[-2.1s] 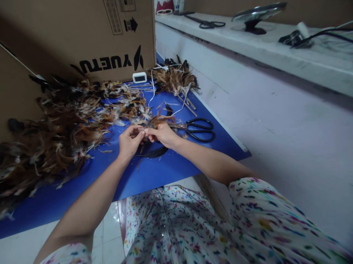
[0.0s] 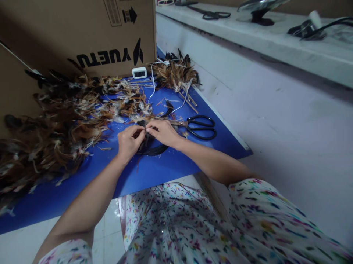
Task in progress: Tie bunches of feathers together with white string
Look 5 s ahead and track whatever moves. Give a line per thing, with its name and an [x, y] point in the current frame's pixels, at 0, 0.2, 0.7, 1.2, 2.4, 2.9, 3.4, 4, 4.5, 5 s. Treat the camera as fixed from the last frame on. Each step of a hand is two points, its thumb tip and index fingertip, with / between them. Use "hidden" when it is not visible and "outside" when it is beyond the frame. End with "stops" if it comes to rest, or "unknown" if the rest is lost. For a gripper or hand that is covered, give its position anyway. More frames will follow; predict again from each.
left hand: [144, 131]/[145, 131] [144, 131]/[146, 131] [145, 132]/[147, 131] [151, 132]/[148, 133] [147, 133]/[149, 132] [148, 135]/[150, 136] [149, 134]/[151, 135] [149, 132]/[148, 134] [152, 133]/[147, 133] [152, 133]/[147, 134]
right hand: [148, 129]/[145, 131] [149, 130]/[145, 131] [149, 130]/[146, 132] [152, 133]/[149, 136] [149, 135]/[149, 136] [150, 136]/[151, 138] [150, 133]/[152, 136] [152, 134]/[152, 137] stops

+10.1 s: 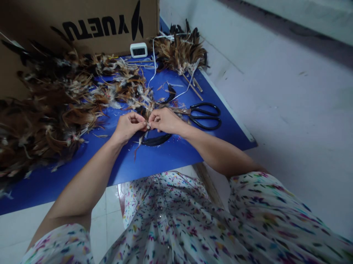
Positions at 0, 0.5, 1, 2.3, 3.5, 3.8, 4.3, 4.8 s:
right hand: [151, 125]/[150, 126] [150, 124]/[150, 125] [150, 124]/[149, 125] [150, 124]/[149, 125] [146, 122]/[149, 123] [144, 120]/[149, 124] [145, 122]/[149, 124] [146, 122]/[149, 122]

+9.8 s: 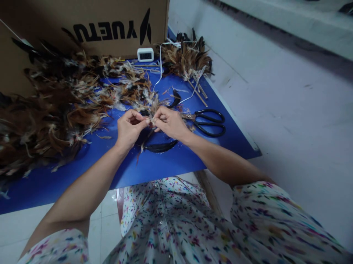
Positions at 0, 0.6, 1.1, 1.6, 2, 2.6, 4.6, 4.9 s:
small brown feather bunch: [154, 109] [153, 108] [154, 107] [155, 106] [157, 104] [159, 102] outside outside
long white string: [161, 74] [159, 74] [158, 72] [158, 70] [158, 69] [157, 68] [161, 66] [160, 65]
left hand: [152, 121]/[141, 120] [154, 123]/[142, 121] [152, 122]/[142, 122] [152, 122]/[141, 123] [151, 121]/[140, 122] [150, 120]/[139, 122] outside unknown

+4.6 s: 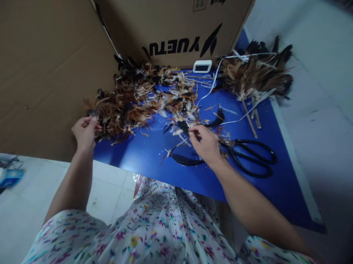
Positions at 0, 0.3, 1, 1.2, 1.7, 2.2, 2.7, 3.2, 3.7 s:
long white string: [212, 87] [212, 86] [218, 84] [218, 84] [219, 84] [220, 84] [220, 84] stops
right hand: [193, 134]/[189, 131] [193, 133]/[190, 131] [190, 133]/[186, 131] [190, 133]/[186, 132] [188, 133]/[184, 134] stops

